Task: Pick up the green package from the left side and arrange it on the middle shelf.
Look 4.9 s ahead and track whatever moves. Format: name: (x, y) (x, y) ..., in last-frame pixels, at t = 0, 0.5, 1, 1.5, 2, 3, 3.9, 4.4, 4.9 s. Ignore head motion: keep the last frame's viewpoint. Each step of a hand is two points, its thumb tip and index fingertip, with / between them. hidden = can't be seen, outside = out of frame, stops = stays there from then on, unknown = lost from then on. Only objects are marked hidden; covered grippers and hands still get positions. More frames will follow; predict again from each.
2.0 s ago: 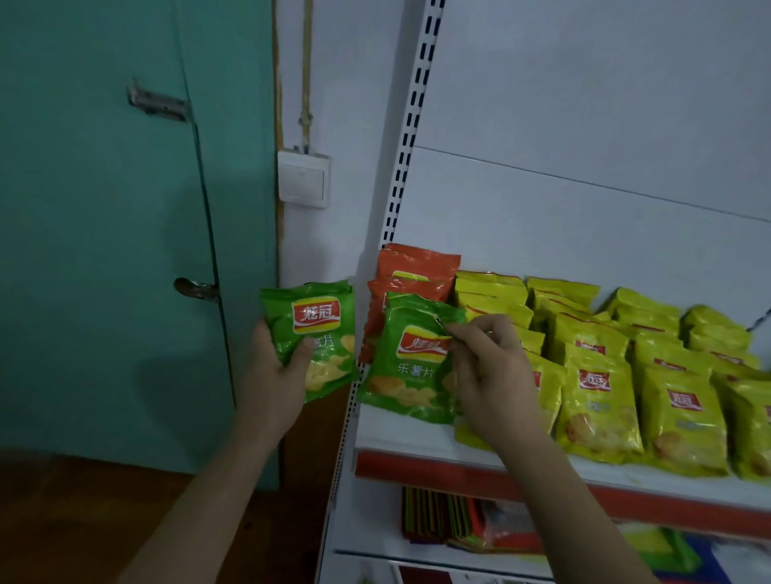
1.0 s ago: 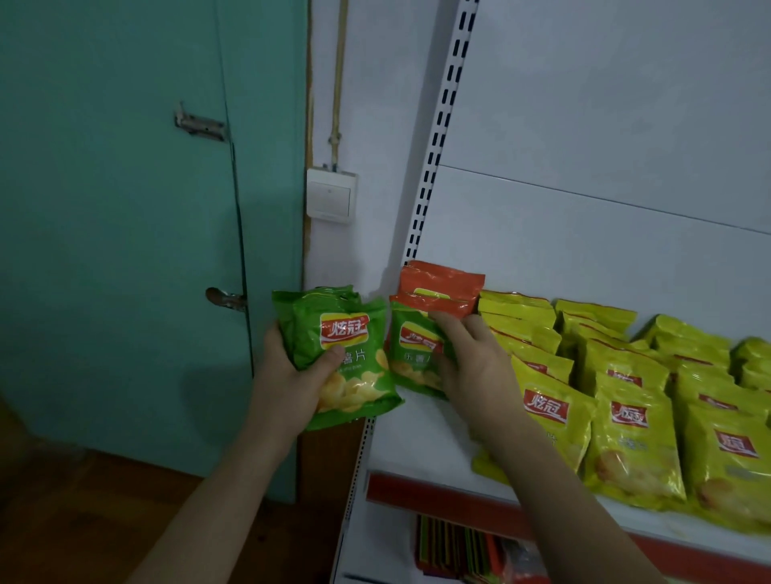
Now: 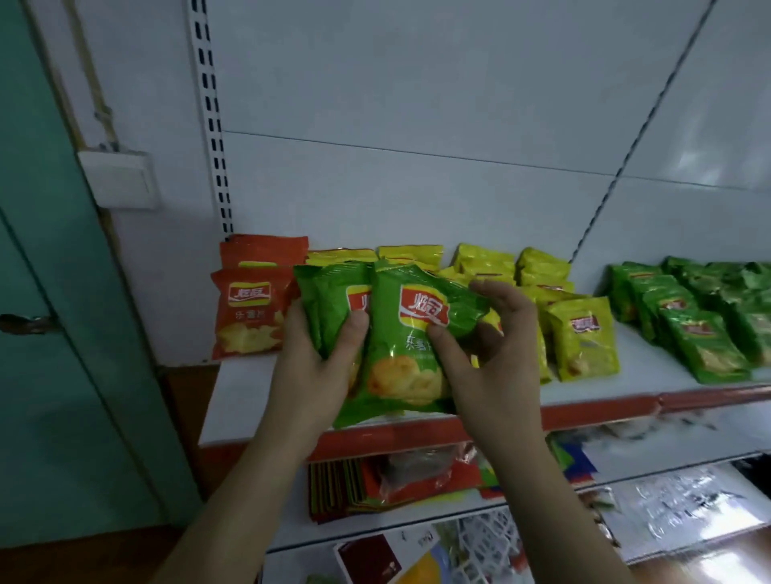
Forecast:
green chip bag: (308, 295) (636, 355) outside outside outside outside outside outside outside
green chip bag: (343, 319) (655, 368) outside outside outside outside outside outside outside
green chip bag: (412, 337) (730, 418) outside outside outside outside outside stops
left hand: (358, 310)/(333, 286) (694, 385)/(646, 353) outside outside outside outside outside outside outside
right hand: (432, 334)/(476, 290) (764, 429)/(751, 389) outside outside outside outside outside outside outside

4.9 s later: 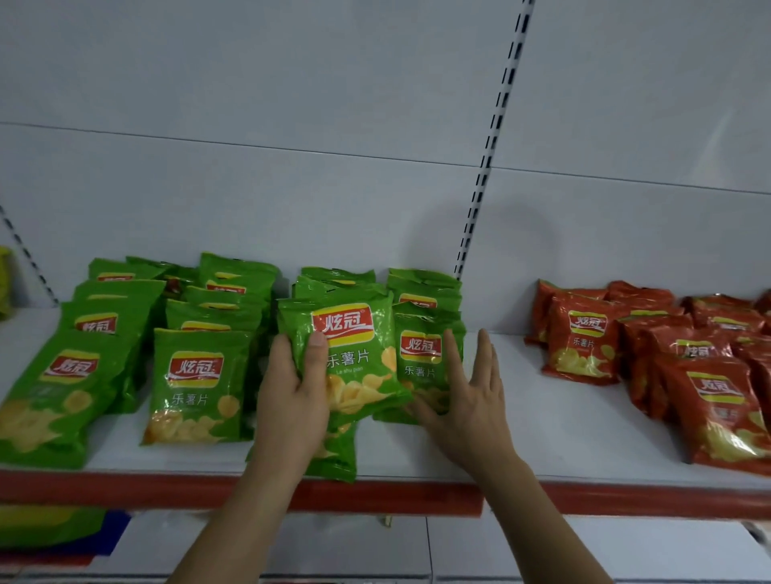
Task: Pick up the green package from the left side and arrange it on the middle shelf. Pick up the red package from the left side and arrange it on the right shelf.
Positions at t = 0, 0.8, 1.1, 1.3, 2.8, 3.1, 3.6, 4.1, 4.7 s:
green chip bag: (347, 355) (423, 393) (416, 399) stops
green chip bag: (424, 359) (426, 336) (426, 336) (426, 336) hidden hidden hidden hidden hidden
left hand: (316, 337)/(317, 329) (400, 385)/(374, 352) (390, 396)/(356, 351) (360, 402)/(324, 347) outside outside outside outside outside
right hand: (408, 395)/(451, 334) (405, 431)/(439, 362) (412, 425)/(449, 354) (387, 427)/(420, 363) outside outside outside outside outside

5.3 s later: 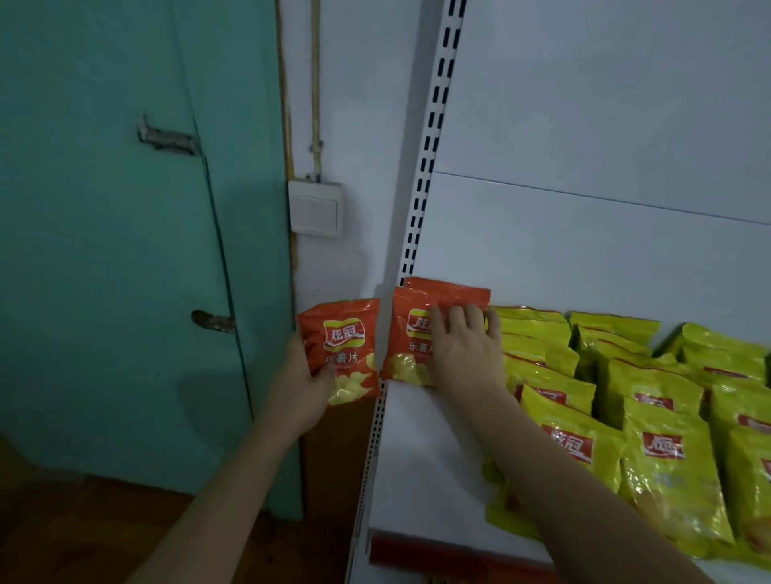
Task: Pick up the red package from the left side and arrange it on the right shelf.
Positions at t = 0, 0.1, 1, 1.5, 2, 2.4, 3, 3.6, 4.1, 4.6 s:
red chip bag: (343, 349) (344, 348) (315, 306) (248, 310) (350, 303) (503, 335) outside outside outside outside
red chip bag: (417, 337) (417, 334) (378, 331) (312, 326) (384, 304) (562, 352) hidden hidden outside outside
red chip bag: (448, 289) (448, 289) (437, 324) (409, 296) (443, 347) (638, 391) outside hidden hidden outside
left hand: (338, 364)/(322, 329) (338, 364)/(330, 335) (372, 336)/(340, 306) (310, 331)/(263, 310) (413, 332)/(377, 297) (592, 407)/(539, 335) outside outside outside outside
right hand: (430, 360)/(443, 311) (430, 357)/(448, 307) (441, 303)/(457, 272) (432, 300)/(426, 289) (450, 335)/(467, 290) (664, 438)/(752, 377) unknown

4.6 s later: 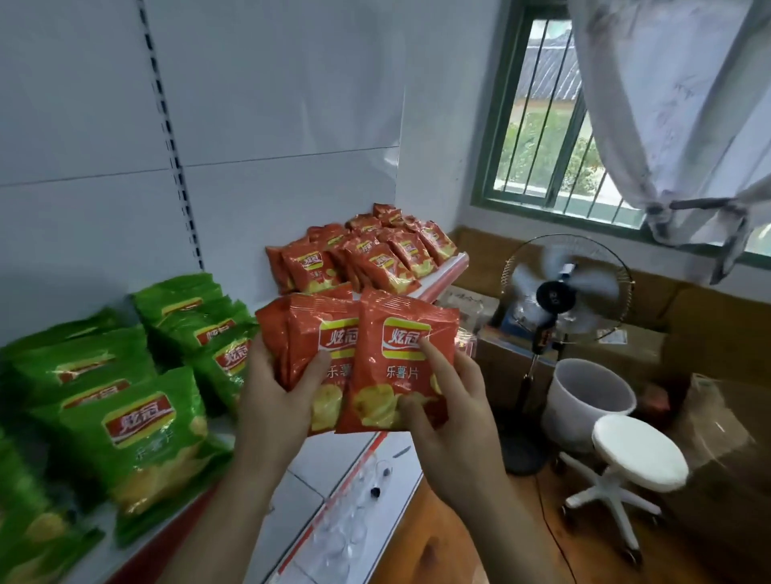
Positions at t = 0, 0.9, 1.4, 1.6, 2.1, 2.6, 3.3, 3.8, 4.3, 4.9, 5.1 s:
red chip bag: (272, 331) (236, 250) (267, 269) (270, 267) (300, 259) (294, 277) (328, 274) (333, 287) (337, 284) (338, 295) (338, 295)
red chip bag: (325, 349) (288, 262) (306, 276) (309, 276) (337, 261) (334, 277) (323, 256) stops
red chip bag: (398, 361) (332, 274) (313, 266) (312, 263) (311, 256) (311, 248) stops
left hand: (329, 353)/(293, 325) (281, 254)/(239, 246) (307, 263)/(264, 263) (313, 263)/(270, 264) (337, 254)/(299, 256) (298, 270)/(276, 279) (322, 268)/(303, 274) (345, 308)/(320, 278) (348, 311)/(320, 277) (384, 275)/(359, 256) (418, 250)/(397, 237)
right hand: (406, 399)/(424, 342) (344, 293)/(337, 267) (327, 300)/(317, 277) (330, 303)/(317, 276) (359, 269)/(350, 236) (350, 288)/(346, 258) (348, 283)/(335, 255) (351, 304)/(344, 281) (362, 289)/(353, 267) (401, 268)/(394, 251) (431, 250)/(423, 237)

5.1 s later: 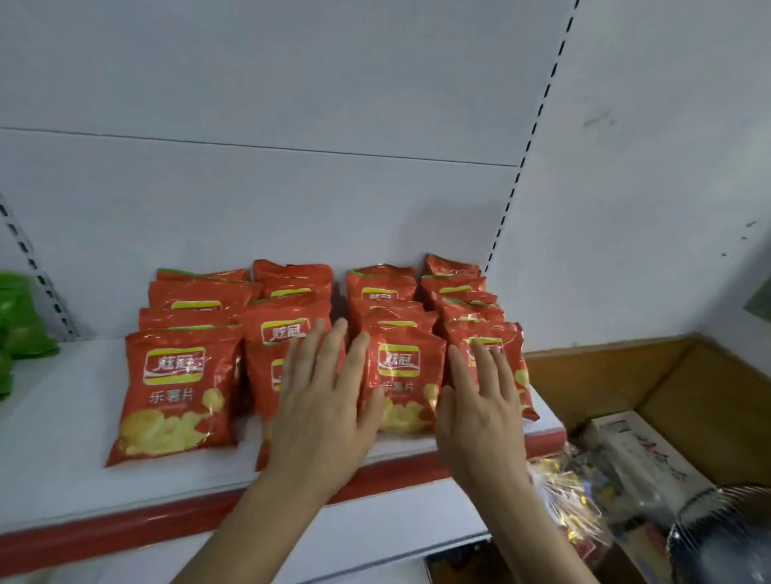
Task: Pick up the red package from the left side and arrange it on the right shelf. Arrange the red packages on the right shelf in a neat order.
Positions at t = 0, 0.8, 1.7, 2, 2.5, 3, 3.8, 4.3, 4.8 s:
left hand: (378, 386)/(360, 338) (503, 390)/(472, 359) (517, 383)/(487, 352) (514, 381)/(483, 354) (517, 380)/(482, 352) (518, 380)/(483, 353) (427, 393)/(400, 378) (432, 379)/(394, 353) (432, 353)/(395, 326)
right hand: (447, 392)/(456, 354) (497, 320)/(489, 299) (477, 296)/(465, 297) (482, 299)/(469, 302) (469, 294)/(464, 285) (474, 268)/(463, 270) (424, 364)/(398, 336) (411, 333)/(394, 311) (400, 294)/(398, 284)

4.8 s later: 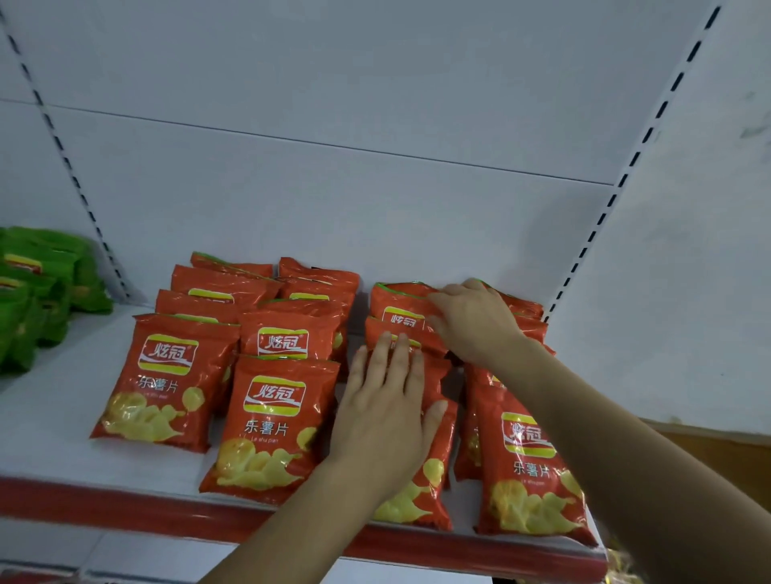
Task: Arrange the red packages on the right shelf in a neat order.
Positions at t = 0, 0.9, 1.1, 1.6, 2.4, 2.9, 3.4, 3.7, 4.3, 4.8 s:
left hand: (441, 403)/(411, 358) (447, 402)/(415, 342) (447, 402)/(417, 343) (446, 393)/(417, 339) (304, 386)/(279, 349) (306, 417)/(289, 366) (319, 422)/(307, 364) (311, 422)/(307, 363) (333, 379)/(320, 332) (293, 347)/(289, 305)
right hand: (429, 320)/(432, 308) (417, 328)/(418, 323) (416, 319)/(419, 317) (451, 290)/(439, 292) (343, 340)/(341, 320) (328, 343)/(329, 335) (324, 314)/(327, 305) (332, 317)/(333, 322) (350, 297)/(346, 304) (317, 280)/(319, 282)

